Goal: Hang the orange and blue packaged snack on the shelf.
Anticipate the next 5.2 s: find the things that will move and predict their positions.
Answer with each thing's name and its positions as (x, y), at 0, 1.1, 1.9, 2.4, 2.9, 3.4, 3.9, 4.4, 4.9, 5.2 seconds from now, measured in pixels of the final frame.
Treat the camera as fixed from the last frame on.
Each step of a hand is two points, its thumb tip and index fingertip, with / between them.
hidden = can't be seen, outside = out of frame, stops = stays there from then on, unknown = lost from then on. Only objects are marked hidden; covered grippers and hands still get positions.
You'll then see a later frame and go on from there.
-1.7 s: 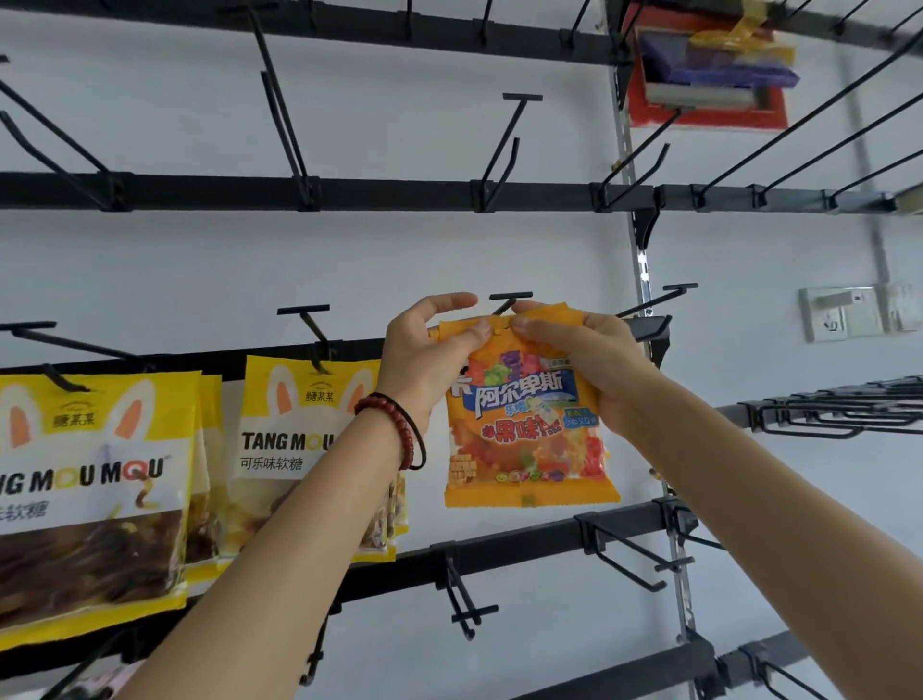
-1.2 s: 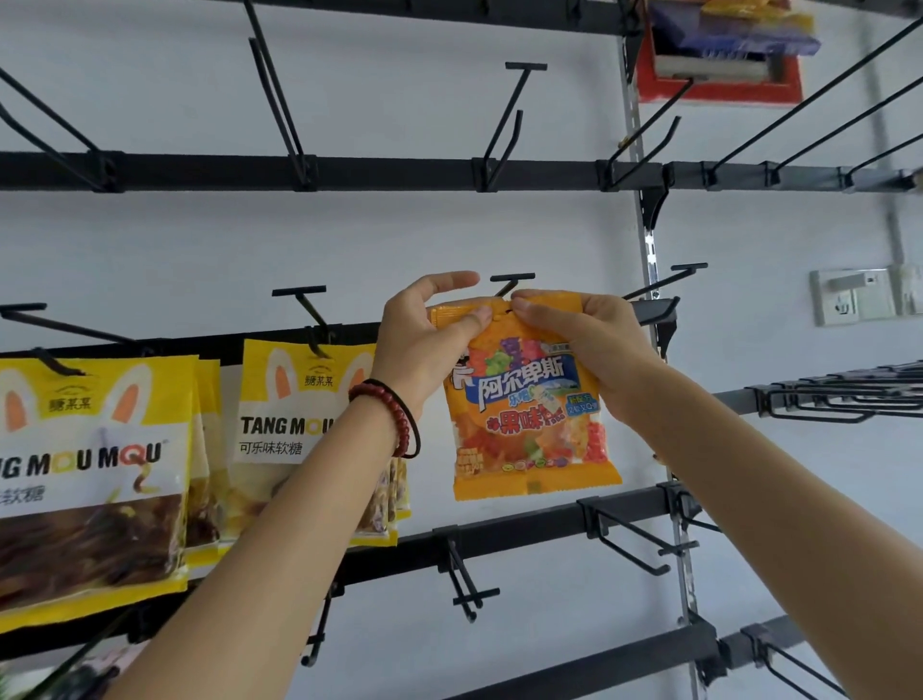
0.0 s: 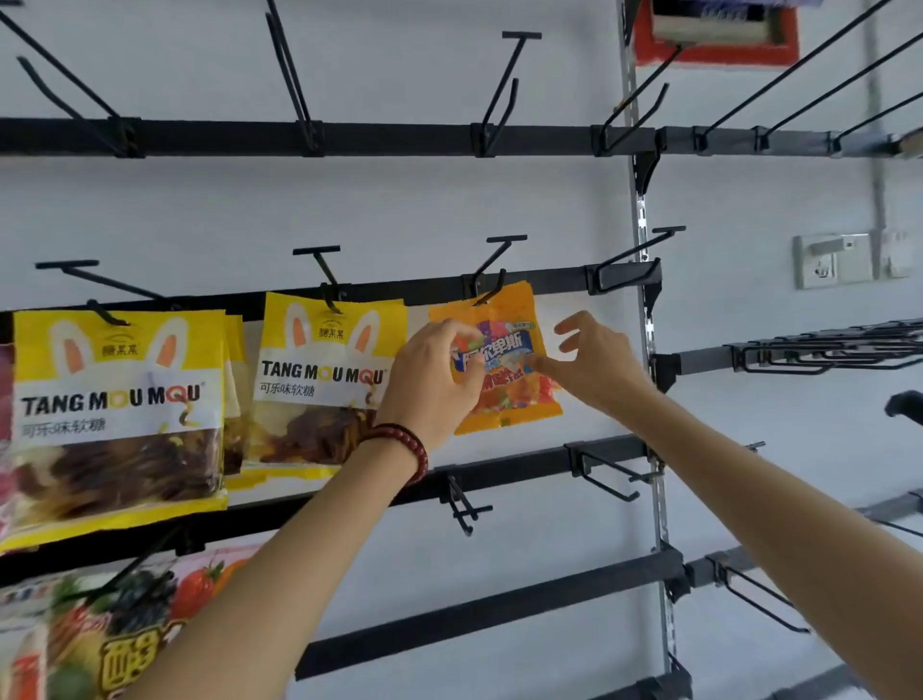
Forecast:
blue candy bag: hidden outside outside outside outside outside outside outside outside (482, 663)
left hand: (482, 350)/(482, 337) outside outside outside outside outside outside outside (357, 697)/(352, 697) (474, 550)/(463, 553)
right hand: (522, 353)/(559, 329) outside outside outside outside outside outside outside (376, 689)/(391, 697) (496, 547)/(502, 554)

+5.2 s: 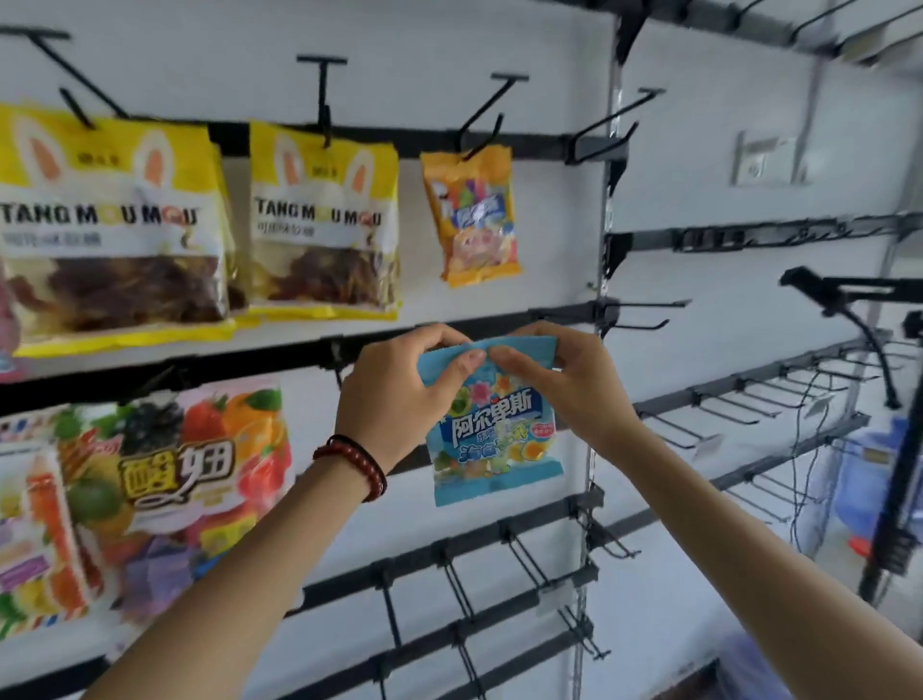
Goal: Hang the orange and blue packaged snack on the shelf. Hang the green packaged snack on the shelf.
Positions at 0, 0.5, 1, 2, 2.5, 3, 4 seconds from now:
blue candy bag: (492, 420) (602, 279) (640, 194) (599, 207) (584, 206) stops
left hand: (481, 350)/(468, 356) (595, 194)/(579, 206) (632, 110)/(624, 129) (578, 167)/(572, 145) (596, 258)/(580, 256) (463, 612)/(448, 608) outside
right hand: (498, 348)/(501, 356) (612, 197)/(610, 208) (655, 109)/(653, 125) (608, 157)/(654, 130) (618, 261)/(619, 250) (506, 607)/(505, 575) outside

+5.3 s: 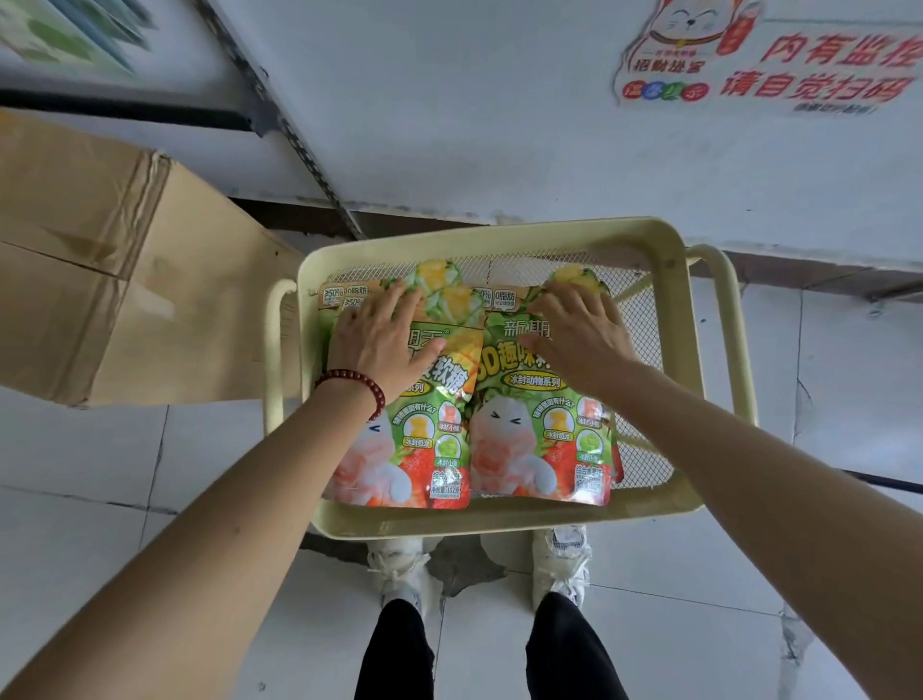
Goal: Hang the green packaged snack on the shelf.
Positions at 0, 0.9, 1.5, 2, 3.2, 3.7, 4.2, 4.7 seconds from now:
green gummy pouch: (408, 393) (308, 593) hidden hidden hidden hidden hidden hidden
green gummy pouch: (544, 394) (599, 492) hidden hidden hidden hidden hidden hidden
left hand: (441, 335)/(417, 284) (264, 641)/(248, 586) unknown
right hand: (517, 331)/(529, 301) (715, 516)/(687, 480) unknown

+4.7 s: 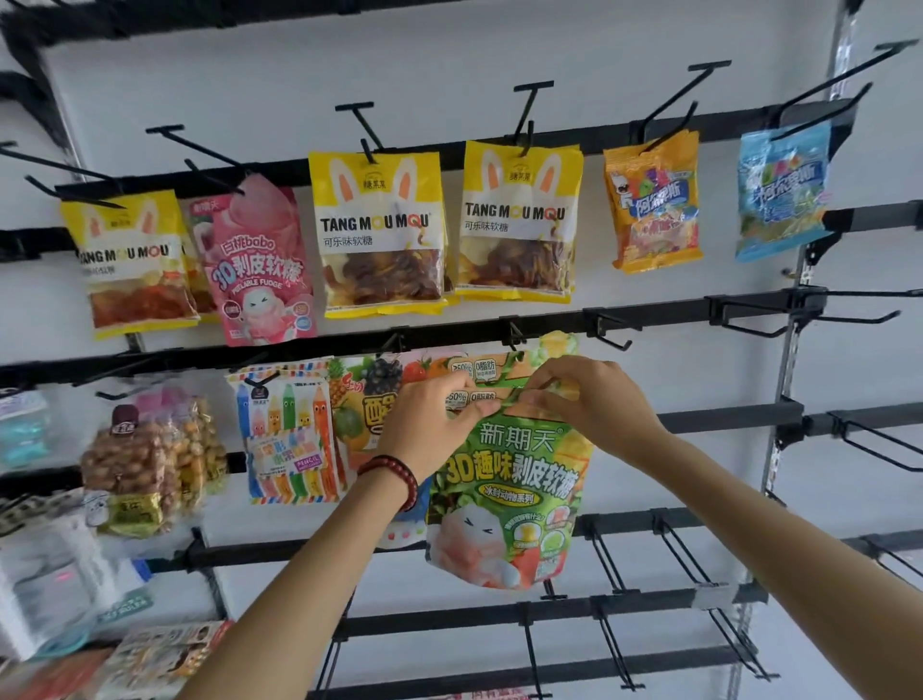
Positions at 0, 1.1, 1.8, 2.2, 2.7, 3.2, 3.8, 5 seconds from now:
green gummy pouch: (509, 483) (520, 447) (531, 443) (526, 438) stops
left hand: (500, 396)/(474, 378) (497, 353)/(488, 341) (499, 373)/(493, 354) (496, 404)/(488, 373) (493, 488)/(484, 480) (351, 572)/(344, 565) outside outside
right hand: (524, 391)/(524, 390) (522, 342)/(531, 341) (529, 386)/(532, 357) (526, 403)/(532, 372) (539, 486)/(541, 468) (406, 571)/(416, 553) outside outside

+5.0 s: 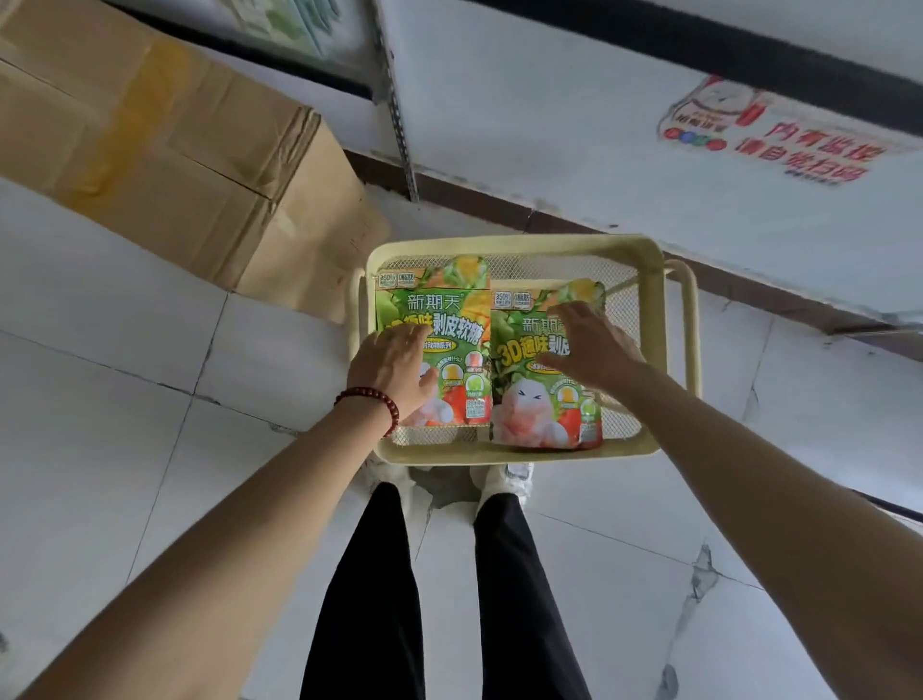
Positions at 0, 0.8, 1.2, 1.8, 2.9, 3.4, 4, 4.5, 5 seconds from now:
green gummy pouch: (437, 346) (437, 346) (437, 373) (446, 395) hidden hidden hidden hidden hidden
green gummy pouch: (547, 368) (547, 368) (546, 372) (564, 397) hidden hidden hidden hidden hidden
left hand: (436, 358)/(426, 318) (459, 327)/(439, 269) (451, 319)/(429, 278) (443, 335)/(429, 333) unknown
right hand: (532, 356)/(544, 310) (523, 328)/(546, 282) (537, 312)/(542, 301) (582, 352)/(603, 350) unknown

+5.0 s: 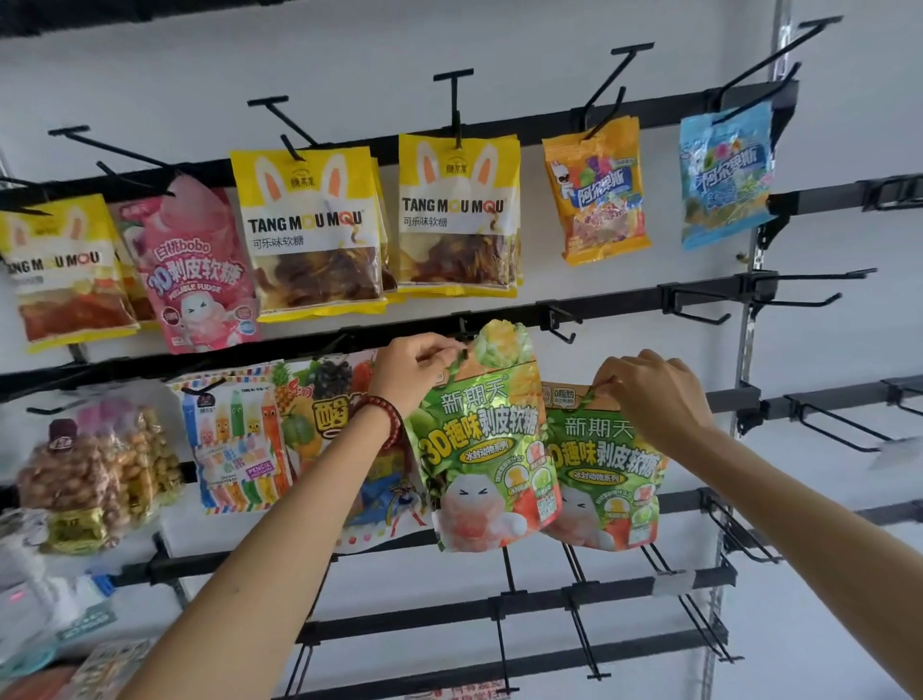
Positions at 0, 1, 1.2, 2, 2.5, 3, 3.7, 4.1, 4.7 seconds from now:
green gummy pouch: (483, 440) (452, 364) (452, 364) hidden hidden hidden hidden hidden hidden
green gummy pouch: (600, 465) (533, 499) (479, 489) (478, 448) (478, 456) (482, 451) (478, 441) stops
left hand: (454, 348)/(463, 348) (498, 403)/(476, 396) (481, 391)/(452, 379) (452, 344)/(444, 338) (444, 354)/(442, 355) (452, 355)/(437, 350) (443, 411)/(433, 400) (429, 483)/(413, 467) outside
right hand: (596, 380)/(598, 381) (519, 386)/(519, 382) (480, 373)/(479, 368) (489, 332)/(492, 326) (482, 344)/(476, 342) (478, 342)/(487, 331) (482, 400)/(490, 370) (478, 473)/(481, 435) outside/(387, 665)

